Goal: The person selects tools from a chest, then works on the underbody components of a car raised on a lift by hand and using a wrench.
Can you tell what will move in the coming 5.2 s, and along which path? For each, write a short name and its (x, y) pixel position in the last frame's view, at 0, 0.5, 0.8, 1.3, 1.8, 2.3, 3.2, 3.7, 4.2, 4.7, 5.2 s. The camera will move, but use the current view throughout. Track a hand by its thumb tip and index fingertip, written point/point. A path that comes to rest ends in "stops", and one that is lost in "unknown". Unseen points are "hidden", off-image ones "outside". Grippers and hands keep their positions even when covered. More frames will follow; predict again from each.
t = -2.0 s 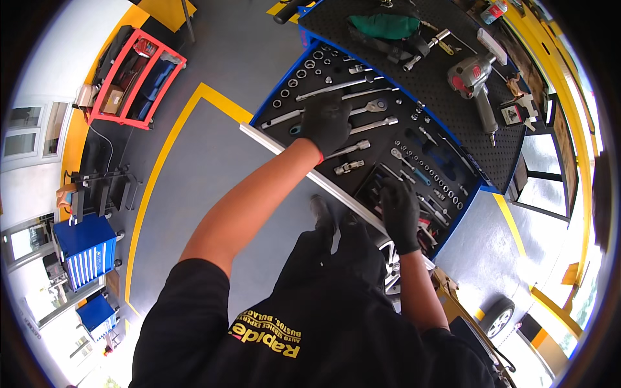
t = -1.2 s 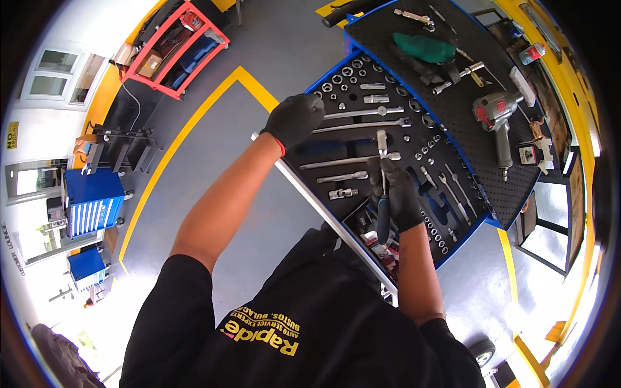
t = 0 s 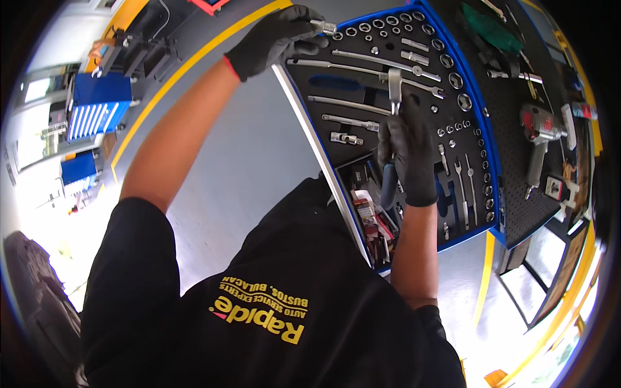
ratchet wrench with blue-black handle: (392, 139) (216, 151) (153, 222) (141, 274) (100, 313) (87, 318) (94, 325) (97, 328) (103, 328) (108, 327) (106, 322)
chrome socket: (325, 27) (177, 144) (129, 231) (133, 287) (98, 336) hidden hidden (93, 350) (100, 349) (113, 347) (111, 344)
left hand: (319, 30)/(327, 32) (183, 149)/(192, 134) (129, 235)/(135, 232) (136, 288)/(132, 292) (100, 343)/(97, 340) (97, 340)/(91, 345) (91, 347)/(89, 347) (93, 362)/(84, 350) (97, 345)/(95, 340) (107, 338)/(105, 337) (105, 332)/(104, 333)
right hand: (391, 121)/(379, 114) (215, 148)/(200, 120) (138, 220)/(131, 208) (134, 282)/(137, 281) (89, 330)/(96, 329) (90, 346)/(93, 342) (91, 346)/(95, 344) (91, 325)/(100, 327) (103, 327)/(107, 327) (113, 319)/(110, 319) (110, 317)/(110, 318)

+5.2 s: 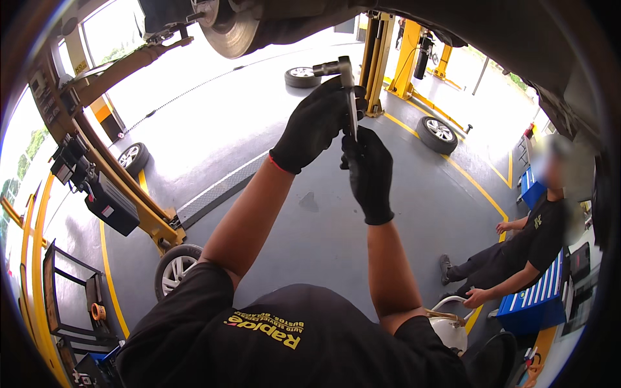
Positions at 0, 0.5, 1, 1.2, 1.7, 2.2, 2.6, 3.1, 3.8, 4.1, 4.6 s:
ratchet wrench with blue-black handle: (353, 118) (400, 69) (416, 61) (412, 57) (427, 70) (352, 76) (395, 78) (382, 80) (350, 69) (294, 125) (251, 42)
chrome socket: (326, 69) (353, 7) hidden hidden hidden (354, 14) hidden hidden hidden (311, 73) (271, 16)
left hand: (336, 98)/(348, 84) (369, 14)/(380, 12) (367, 7)/(378, 2) outside outside (354, 0)/(375, 12) (334, 14)/(347, 10) (356, 18)/(358, 12) (357, 37)/(360, 30) (319, 72)/(326, 46) outside
right hand: (345, 143)/(346, 136) (407, 65)/(395, 73) (422, 68)/(414, 66) (415, 60)/(406, 50) (468, 31)/(449, 45) (365, 75)/(346, 96) (375, 22)/(368, 33) (367, 29)/(358, 34) (382, 43)/(366, 39) (358, 5)/(356, 27) outside

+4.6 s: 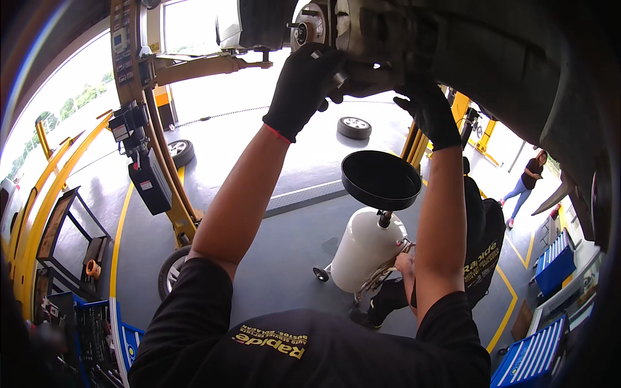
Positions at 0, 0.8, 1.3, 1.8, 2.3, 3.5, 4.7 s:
ratchet wrench with blue-black handle: (325, 92) (327, 79) (328, 78) (334, 82) (332, 83) stops
left hand: (342, 58)/(341, 59) (343, 55)/(348, 49) (335, 54)/(343, 49) (353, 62)/(349, 49) (348, 53)/(342, 68) (347, 54)/(340, 63) (344, 56)/(340, 62)
right hand: (419, 75)/(406, 71) (407, 75)/(394, 80) (403, 81)/(392, 78) (408, 77)/(396, 74) (407, 77)/(397, 76) (414, 76)/(403, 74) (403, 74)/(392, 85)

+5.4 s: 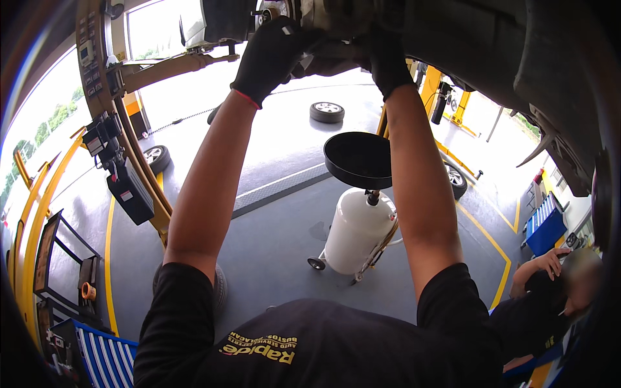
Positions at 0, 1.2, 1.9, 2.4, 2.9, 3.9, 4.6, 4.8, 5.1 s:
ratchet wrench with blue-black handle: (299, 64) (225, 56) (218, 48) (292, 48) (313, 29) (319, 36) (299, 88) (252, 126) (179, 139)
dark brake pad: hidden hidden hidden hidden hidden hidden (322, 13) (253, 52) (157, 91)
left hand: (319, 40)/(312, 38) (320, 9)/outside (297, 12)/outside outside outside outside (305, 42)/(317, 12) (269, 76)/(271, 53) (184, 95)/(189, 94)

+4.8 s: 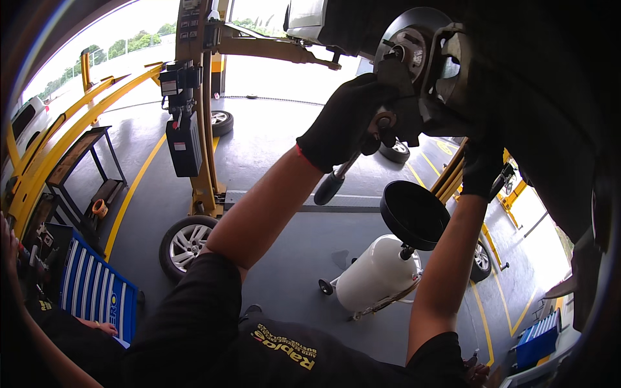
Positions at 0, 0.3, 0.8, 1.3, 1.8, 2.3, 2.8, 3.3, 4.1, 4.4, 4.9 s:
ratchet wrench with blue-black handle: (353, 158) (264, 126) (245, 52) (245, 35) (241, 37) (232, 48) (232, 60) (244, 78) (318, 317) outside outside
chrome socket: hidden hidden hidden hidden hidden hidden (239, 57) (265, 115) (353, 307) outside outside
dark brake pad: (403, 102) (272, 76) (260, 39) (257, 35) (256, 35) (256, 35) (256, 35) (256, 35) hidden hidden hidden
dark brake pad: hidden (404, 144) (276, 45) (267, 37) (264, 38) (269, 38) (269, 38) (269, 38) hidden hidden hidden
left hand: (388, 118)/(399, 96) (286, 86)/(290, 87) (265, 43)/(267, 46) (253, 34)/(251, 36) (259, 30)/(261, 31) (251, 37)/(257, 35) (247, 43)/(253, 38) (256, 64)/(264, 56) (356, 297)/(369, 303) outside outside
right hand: (477, 136)/(488, 123) (414, 154)/(407, 157) (285, 47)/(284, 51) (272, 37)/(274, 36) (274, 37)/(280, 36) (286, 37)/(287, 36) (286, 41)/(286, 41) (278, 56)/(281, 53) (326, 307)/(320, 306) outside outside

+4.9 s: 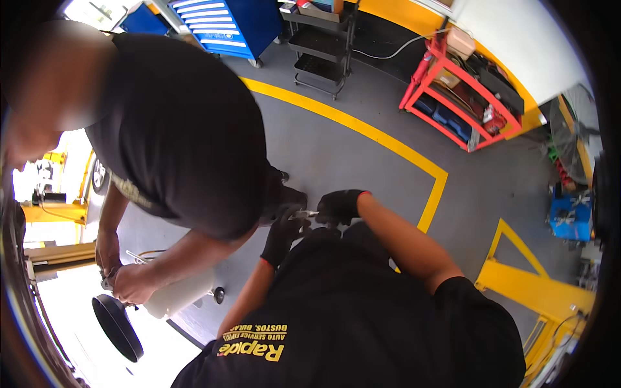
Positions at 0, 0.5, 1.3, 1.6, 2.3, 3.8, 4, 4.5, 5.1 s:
ratchet wrench with blue-black handle: (325, 214) (314, 84) (114, 89) (76, 134) (27, 220) (28, 222) (29, 222) (30, 217) (29, 226)
chrome socket: (299, 214) (292, 93) (95, 98) (59, 140) hidden hidden hidden hidden (20, 227)
left hand: (300, 219)/(299, 207) (300, 100)/(289, 97) (94, 104)/(96, 100) (58, 142)/(59, 142) (16, 234)/(18, 232) (14, 226)/(17, 229) stops
right hand: (328, 221)/(328, 224) (312, 80)/(317, 89) (118, 81)/(113, 87) (97, 104)/(98, 110) (32, 203)/(33, 211) (32, 214)/(32, 221) (30, 213)/(32, 220) (37, 237)/(38, 233) (31, 236)/(34, 232)

